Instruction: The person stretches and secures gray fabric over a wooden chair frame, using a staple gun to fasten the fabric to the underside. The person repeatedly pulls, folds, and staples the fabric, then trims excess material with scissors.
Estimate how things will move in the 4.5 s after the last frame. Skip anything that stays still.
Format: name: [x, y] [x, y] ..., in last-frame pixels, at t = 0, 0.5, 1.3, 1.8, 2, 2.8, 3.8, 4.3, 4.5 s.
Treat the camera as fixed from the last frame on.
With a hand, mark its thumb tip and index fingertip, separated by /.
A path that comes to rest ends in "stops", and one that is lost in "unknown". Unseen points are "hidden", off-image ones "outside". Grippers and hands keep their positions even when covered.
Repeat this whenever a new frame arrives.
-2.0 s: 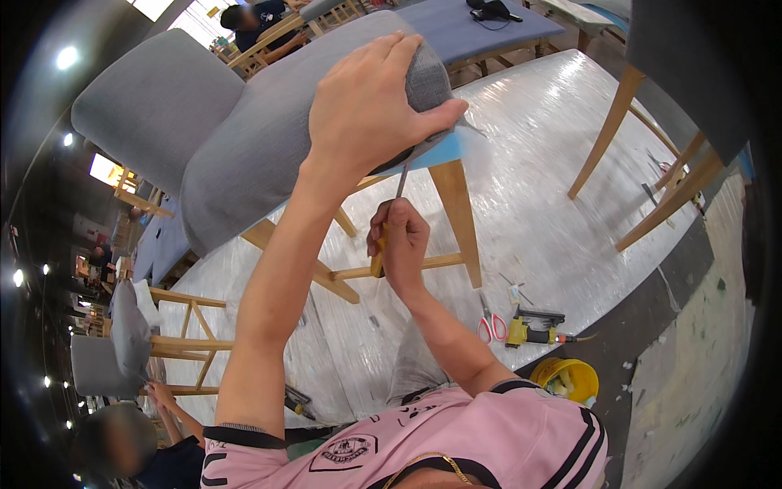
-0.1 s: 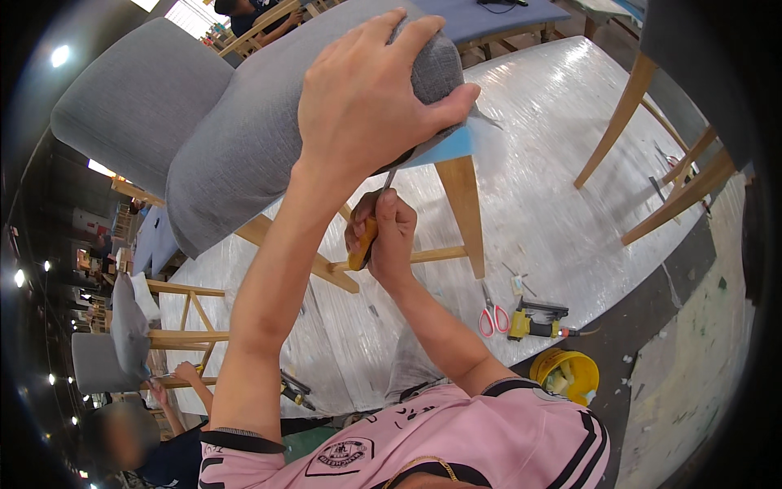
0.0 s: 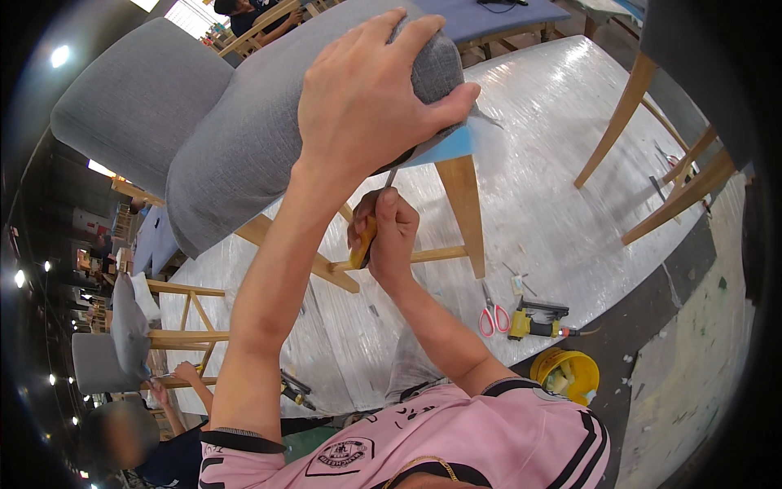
wooden chair with gray fabric cover: [263, 141] [262, 138] [284, 174] [339, 185] [310, 185] [297, 192] [306, 234] [296, 206] [299, 211]
yellow-handled screwdriver: [375, 214] [359, 216] [410, 261] [529, 257] [521, 253] [521, 276] stops
left hand: [467, 92]/[444, 26] [470, 94]/[451, 24] [502, 163]/[470, 74] [243, 249]/[242, 213] [257, 235]/[254, 197] [239, 252]/[252, 237] [370, 278]/[387, 289] [374, 246]/[370, 223] [388, 244]/[373, 198]
right hand: [390, 190]/[362, 218] [384, 187]/[353, 213] [414, 255]/[397, 273] [520, 268]/[526, 263] [525, 241]/[534, 230] [449, 229]/[437, 236] [410, 257]/[410, 291] [403, 247]/[407, 280] [406, 247]/[414, 249]

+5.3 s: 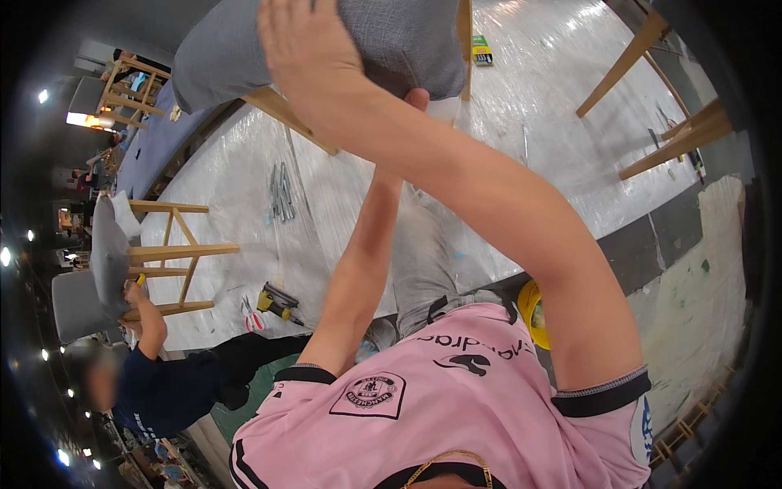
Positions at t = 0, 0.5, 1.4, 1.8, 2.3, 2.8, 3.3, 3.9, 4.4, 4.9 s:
wooden chair with gray fabric cover: [354, 43] [337, 53] [340, 61] [327, 48] [323, 51] [328, 52] [326, 50] [332, 63] [323, 48] [330, 57]
left hand: [419, 101]/[400, 68] [423, 90]/[392, 58] [413, 90]/[397, 67] [427, 100]/[407, 77] [400, 90]/[406, 77] [389, 107]/[400, 114] [386, 108]/[408, 128] [396, 119]/[410, 133] [413, 93]/[376, 83] [410, 91]/[396, 89]
right hand: [274, 55]/outside outside [287, 66]/[274, 6] [232, 85]/[228, 60] [434, 78]/[424, 125] [434, 95]/[424, 146] [436, 98]/[426, 150] [434, 110]/[435, 159] [432, 100]/[434, 144] [432, 94]/[434, 141]

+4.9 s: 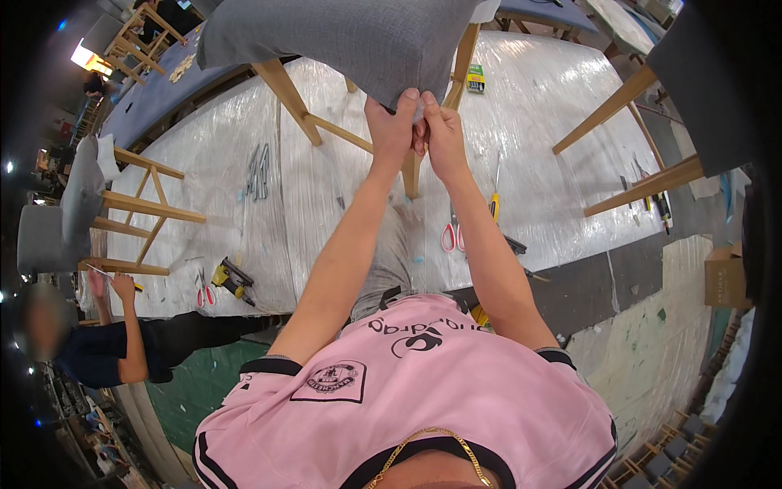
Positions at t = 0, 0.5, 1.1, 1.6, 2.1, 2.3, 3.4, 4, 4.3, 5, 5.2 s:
wooden chair with gray fabric cover: [354, 43] [351, 32] [363, 52] [357, 31] [362, 38] [356, 42] [425, 37] [431, 35] [452, 39] [514, 66] [507, 56]
left hand: [411, 87]/[399, 85] [408, 79]/[405, 67] [413, 104]/[412, 101] [429, 88]/[414, 79] [422, 96]/[402, 88] [414, 107]/[398, 88] [524, 100]/[493, 79] [523, 102]/[501, 82] [484, 198]/[489, 163] [587, 115]/[541, 97] [586, 114]/[543, 101]
right hand: [429, 93]/[422, 134] [405, 40]/[435, 7] [306, 42]/outside outside [282, 83]/[292, 67] [373, 117]/[369, 111] [484, 203]/[479, 203] [547, 96]/[517, 77] [538, 99]/[518, 81] [512, 143]/[515, 137] [485, 205]/[495, 205]

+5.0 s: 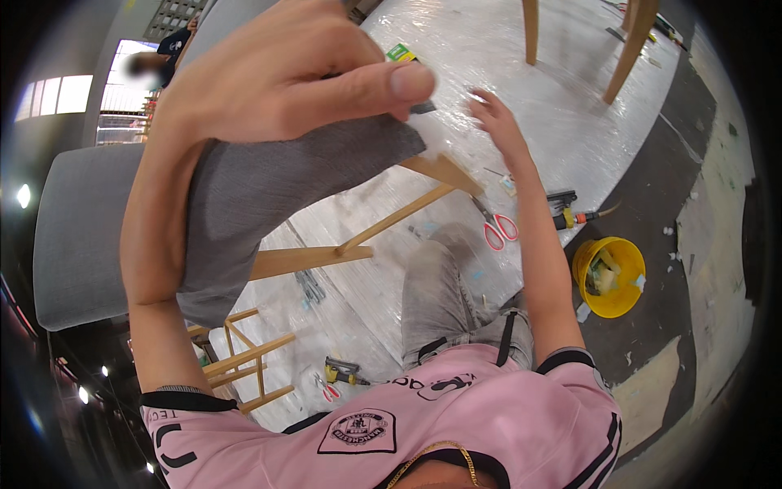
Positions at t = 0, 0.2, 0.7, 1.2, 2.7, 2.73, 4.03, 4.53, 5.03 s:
wooden chair with gray fabric cover: [275, 165] [266, 153] [246, 202] [269, 202] [256, 205] [253, 201] [260, 190] [258, 166] [229, 145]
yellow-handled screwdriver: hidden [511, 159] [526, 204] [448, 198] [361, 203] [359, 200] [341, 221] [402, 228] [542, 150]
left hand: [432, 95]/[389, 102] [437, 89]/[399, 102] [586, 3]/[429, 82] [498, 43]/[405, 91] [600, 3]/[435, 87] outside/[434, 85] outside/[432, 69] unknown
right hand: [475, 111]/[476, 97] [511, 170]/[522, 162] [510, 206]/[501, 196] [448, 211]/[445, 209] [360, 199]/[348, 200] [355, 197]/[344, 199] [344, 206]/[326, 217] [402, 240]/[401, 244] [536, 144]/[541, 144]

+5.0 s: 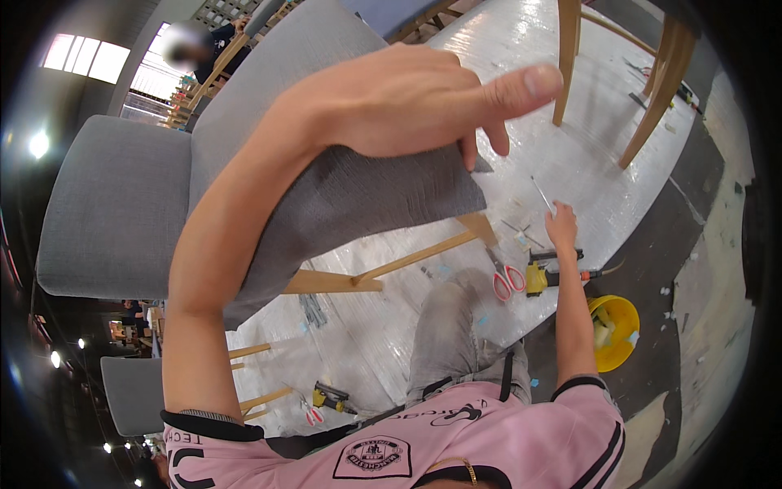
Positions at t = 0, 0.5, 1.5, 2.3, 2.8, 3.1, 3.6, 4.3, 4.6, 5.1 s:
wooden chair with gray fabric cover: [312, 177] [318, 188] [277, 203] [281, 251] [279, 232] [280, 236] [294, 230] [295, 224] [291, 224] [268, 228]
yellow-handled screwdriver: [551, 209] [573, 204] stops
small tan cardboard piece with blue tab: hidden hidden hidden [514, 246] [514, 246] [514, 246] [514, 246] [523, 238] [484, 197] [323, 267]
left hand: [551, 88]/[471, 143] [540, 105]/[474, 139] [203, 256]/[192, 224] [333, 277]/[364, 289] [345, 254]/[328, 238] [343, 262]/[336, 243] [361, 264]/[338, 261] [370, 275]/[343, 268] [359, 255]/[338, 242] [352, 245]/[352, 234]
right hand: [547, 204]/[551, 203] [484, 146]/[482, 198] [399, 203]/[386, 226] [371, 251]/[375, 280] [369, 250]/[378, 276] [366, 256]/[367, 277] [388, 246]/[386, 249] [517, 247]/[529, 234] [488, 210]/[494, 193] [352, 260]/[351, 240]

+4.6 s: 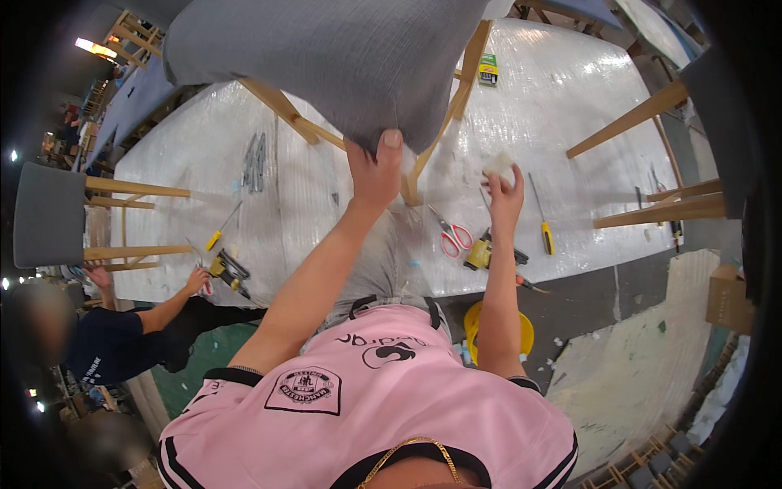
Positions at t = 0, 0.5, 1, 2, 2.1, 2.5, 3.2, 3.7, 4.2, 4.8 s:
wooden chair with gray fabric cover: [342, 61] [329, 46] [333, 45] [330, 42] [331, 41] [328, 39] [337, 47] [325, 42] [326, 48] [318, 44]
yellow pneumatic staple gun: [492, 257] [492, 257] [492, 257] [492, 257] [492, 257] [492, 257] [492, 257] [494, 260] [498, 220] [509, 201]
small tan cardboard piece with blue tab: [499, 165] [385, 139] [371, 153] [329, 182] [324, 186] [263, 242] [482, 170] [464, 206] [444, 244] [444, 244]
left hand: [397, 131]/[366, 109] [408, 117]/[409, 109] [410, 119]/[405, 105] [408, 120]/[405, 101] [409, 119]/[405, 100] [410, 120]/[406, 102] [400, 117]/[387, 99] [374, 119]/[355, 92] [369, 113]/[360, 90] [389, 115]/[382, 92]
right hand: [493, 176]/[504, 168] [421, 129]/[431, 112] [427, 125]/[439, 113] [431, 123]/[442, 113] [433, 123]/[443, 114] [425, 128]/[439, 120] [477, 170]/[476, 167] [485, 268]/[490, 258] [484, 227]/[501, 214] [464, 160]/[469, 142]

